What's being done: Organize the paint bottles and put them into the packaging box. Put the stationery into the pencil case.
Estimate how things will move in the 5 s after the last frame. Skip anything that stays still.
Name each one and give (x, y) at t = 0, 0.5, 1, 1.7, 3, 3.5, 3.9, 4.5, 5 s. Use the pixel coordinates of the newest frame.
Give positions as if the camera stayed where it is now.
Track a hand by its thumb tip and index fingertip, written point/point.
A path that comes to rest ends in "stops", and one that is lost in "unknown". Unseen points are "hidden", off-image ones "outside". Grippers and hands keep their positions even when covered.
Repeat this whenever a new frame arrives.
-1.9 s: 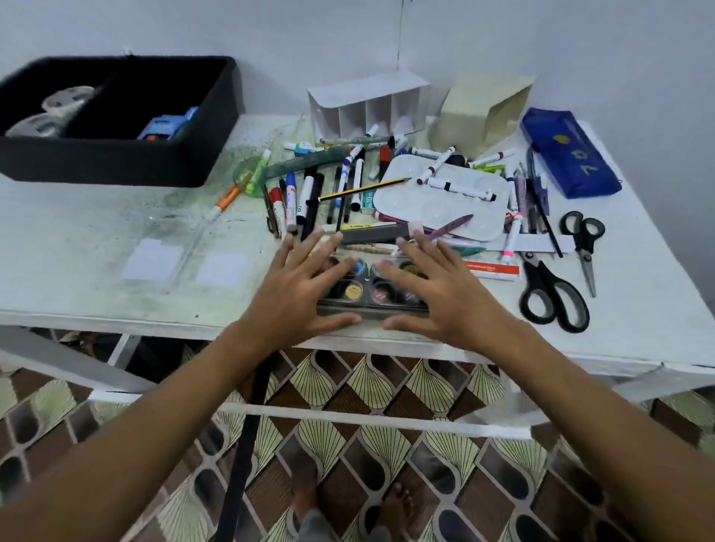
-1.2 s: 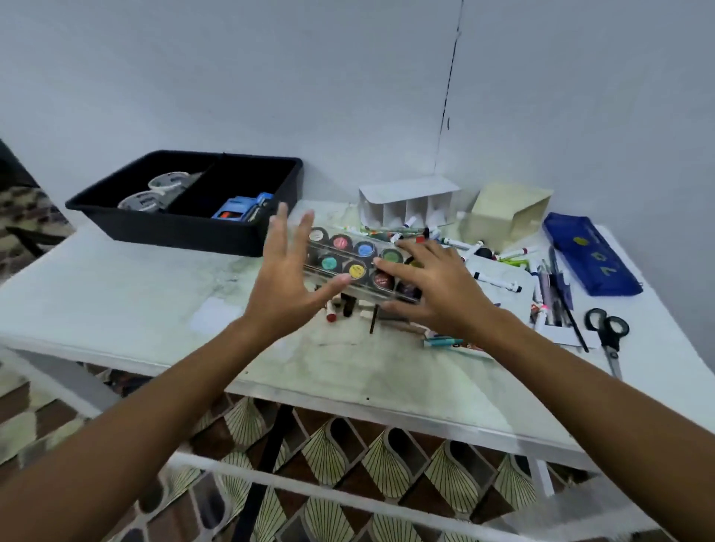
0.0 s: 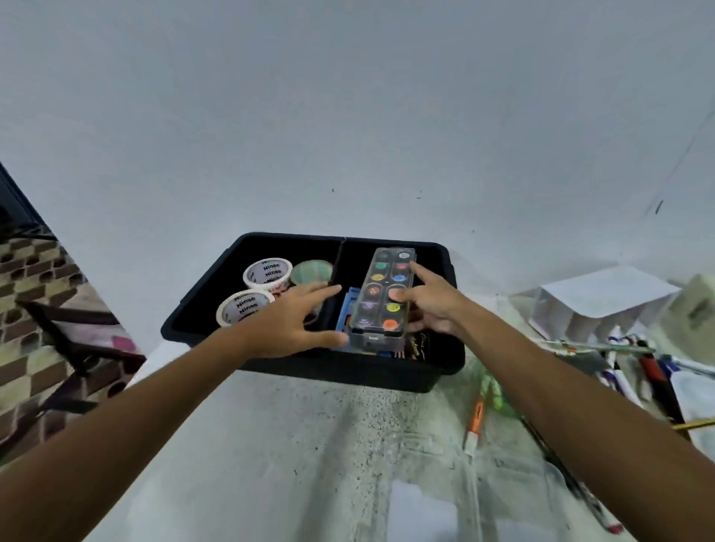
watercolor paint set in clear case: (383, 295) (358, 308) (353, 308) (354, 309) (362, 310) stops
left hand: (347, 337)/(341, 285) (344, 361)/(330, 291) (345, 361)/(327, 291) (346, 362)/(328, 290) outside/(479, 463) outside/(470, 455) (636, 453)/(599, 387) outside outside
right hand: (389, 299)/(391, 267) (357, 312)/(367, 287) (346, 311)/(369, 310) (360, 327)/(362, 316) outside/(505, 508) (528, 538)/(501, 491) (675, 416)/(640, 386) outside outside

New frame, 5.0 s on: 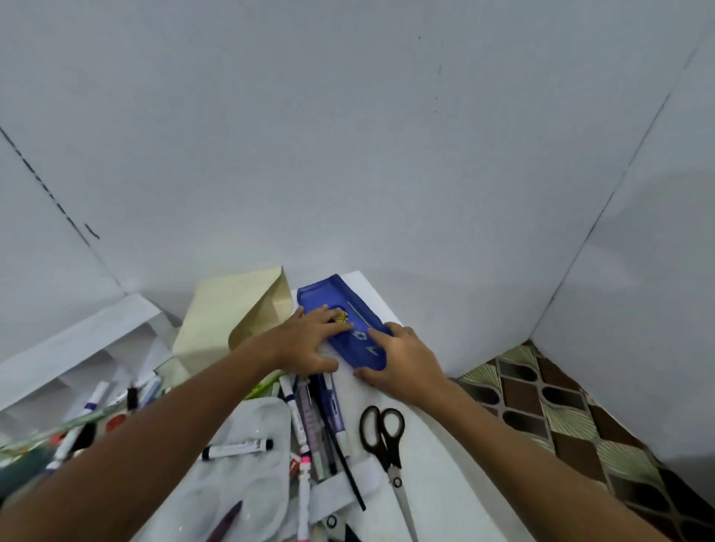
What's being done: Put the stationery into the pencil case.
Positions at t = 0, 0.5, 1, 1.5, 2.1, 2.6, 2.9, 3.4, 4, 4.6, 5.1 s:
blue mesh pencil case: (346, 324) (385, 337) (362, 329) (59, 453) outside outside outside outside outside outside outside
left hand: (337, 363)/(352, 320) (359, 360)/(383, 297) (314, 356)/(324, 300) (9, 491)/(35, 372) outside outside outside outside outside outside outside
right hand: (355, 366)/(366, 323) (408, 362)/(406, 329) (381, 353)/(374, 301) (84, 490)/(79, 408) outside outside outside outside outside outside outside

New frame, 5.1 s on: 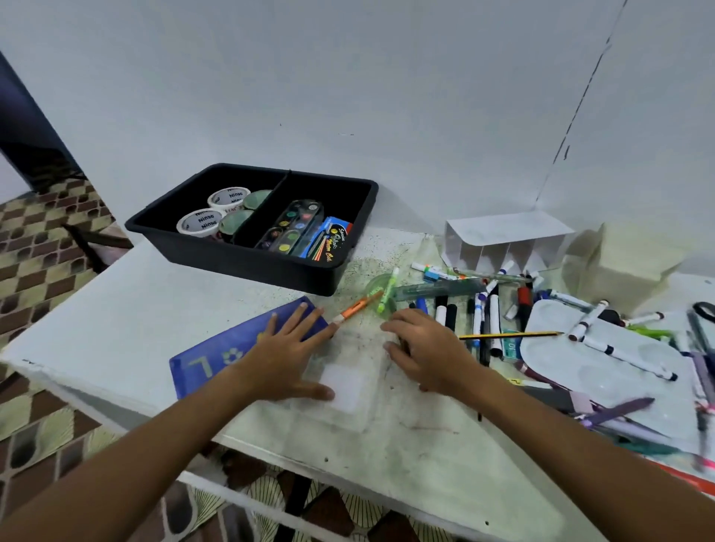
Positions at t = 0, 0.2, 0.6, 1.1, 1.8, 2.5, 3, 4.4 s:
translucent green protractor: (382, 292) (382, 292) (379, 296) (390, 300) (478, 272) (475, 300) (546, 330) (504, 305)
translucent gray-green ruler: (438, 289) (438, 289) (438, 289) (437, 287) (436, 284) (466, 290) (531, 337) (497, 304)
pale green patterned pen: (492, 277) (492, 277) (492, 277) (492, 277) hidden hidden (486, 274) (504, 291)
dark green pen: hidden hidden hidden hidden hidden hidden (463, 290) (494, 292)
left hand: (335, 393)/(334, 319) (325, 388)/(323, 316) (367, 333)/(365, 294) (379, 318)/(372, 294) (414, 293)/(418, 274) (452, 308)/(451, 301) (457, 272)/(453, 265) (476, 297)/(483, 293)
right hand: (387, 344)/(383, 328) (400, 308)/(393, 295) (371, 323)/(368, 266) (394, 310)/(382, 279) (468, 284)/(461, 252) (473, 266)/(473, 268) (534, 302)/(538, 289) (518, 253)/(517, 267)

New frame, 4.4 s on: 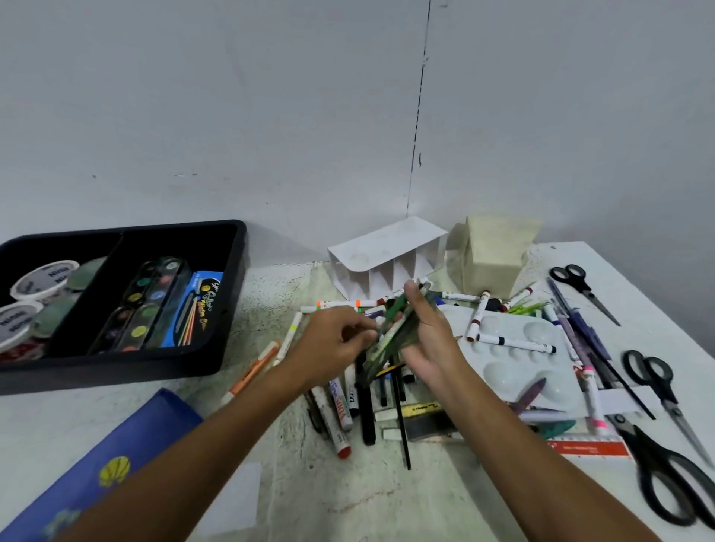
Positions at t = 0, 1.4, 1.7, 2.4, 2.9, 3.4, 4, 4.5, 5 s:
blue mesh pencil case: (95, 475) (95, 475) (101, 486) (105, 471) (76, 460) (45, 458) (55, 451) (52, 463) (49, 458)
translucent gray-green ruler: (394, 339) (228, 356) (155, 398) (92, 408) (57, 418) outside hidden hidden hidden
pale green patterned pen: (398, 321) (228, 347) (157, 384) (117, 383) (92, 396) outside hidden hidden hidden
dark green pen: (391, 315) (246, 380) (189, 411) (144, 411) (116, 424) outside (36, 476) outside hidden
left hand: (374, 332)/(380, 326) (132, 473)/(126, 459) outside outside outside outside outside outside (134, 510)/(143, 459)
right hand: (400, 280)/(404, 290) (207, 369)/(197, 341) (137, 420)/(125, 390) (90, 416)/(76, 390) (58, 428)/(51, 395) outside (51, 467)/(19, 470) (32, 507)/(20, 450) (166, 487)/(174, 449)

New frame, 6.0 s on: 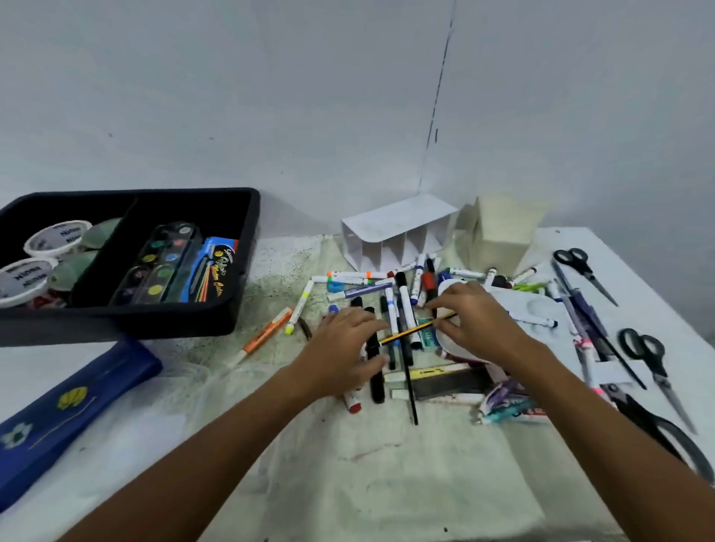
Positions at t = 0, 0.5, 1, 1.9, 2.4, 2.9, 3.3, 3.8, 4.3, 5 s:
blue mesh pencil case: (58, 413) (58, 413) (58, 413) (58, 413) (58, 413) (58, 413) (58, 413) (58, 413) (58, 413) (90, 398)
yellow and black pencil: (416, 329) (448, 287) (533, 261) (641, 291) (695, 351) (703, 372) outside (628, 350) (525, 288) (183, 317)
dark gray lead case with pink cap: (454, 382) (454, 382) (460, 380) (594, 299) (632, 371) (637, 382) (669, 405) (582, 378) (486, 318) (205, 359)
purple pen: (499, 394) (499, 394) (499, 394) (499, 394) (539, 391) (609, 388) (644, 405) (562, 379) (458, 318) (198, 353)
teal mechanical pencil: (509, 410) (509, 410) (509, 410) (509, 410) (509, 410) (509, 410) (549, 413) (534, 384) (449, 307) (193, 330)
left hand: (386, 355)/(385, 323) (395, 309)/(399, 314) (458, 372)/(445, 351) (528, 370)/(519, 367) (541, 395)/(533, 392) (566, 376)/(568, 382) (555, 416)/(545, 416) (550, 385)/(539, 385) (392, 279)/(431, 294) (43, 469)/(22, 445)
right hand: (435, 321)/(426, 305) (445, 271)/(444, 236) (499, 237)/(484, 238) (592, 267)/(595, 271) (630, 330)/(624, 328) (634, 342)/(629, 348) (650, 355)/(659, 361) (555, 341)/(559, 336) (469, 277)/(472, 267) (166, 331)/(159, 327)

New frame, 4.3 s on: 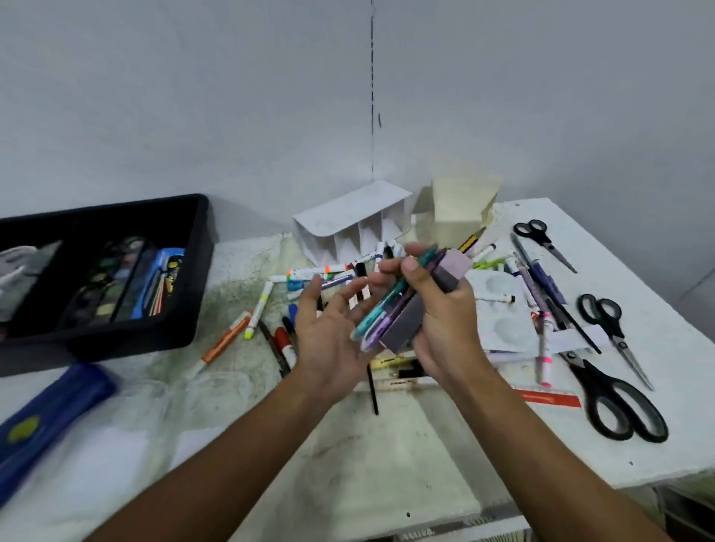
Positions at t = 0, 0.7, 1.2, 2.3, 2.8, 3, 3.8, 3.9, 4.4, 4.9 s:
blue mesh pencil case: (39, 425) outside outside outside outside outside outside outside hidden hidden
yellow and black pencil: (445, 268) (135, 323) hidden outside outside outside hidden hidden hidden hidden
dark gray lead case with pink cap: (425, 302) (132, 379) (49, 407) outside outside outside hidden hidden hidden hidden
purple pen: (400, 304) (103, 386) (18, 428) hidden hidden hidden hidden hidden hidden hidden
teal mechanical pencil: (393, 294) (106, 359) (23, 389) hidden hidden hidden hidden hidden hidden hidden
left hand: (330, 272)/(374, 283) outside outside outside outside outside (66, 438)/(75, 423) (151, 411)/(159, 393) (448, 388)/(457, 371) (499, 404)/(501, 391)
right hand: (403, 262)/(405, 252) (94, 353)/(86, 349) (9, 387)/outside outside outside outside (117, 409)/(111, 408) (194, 391)/(182, 386) (488, 375)/(471, 362) (530, 403)/(524, 380)

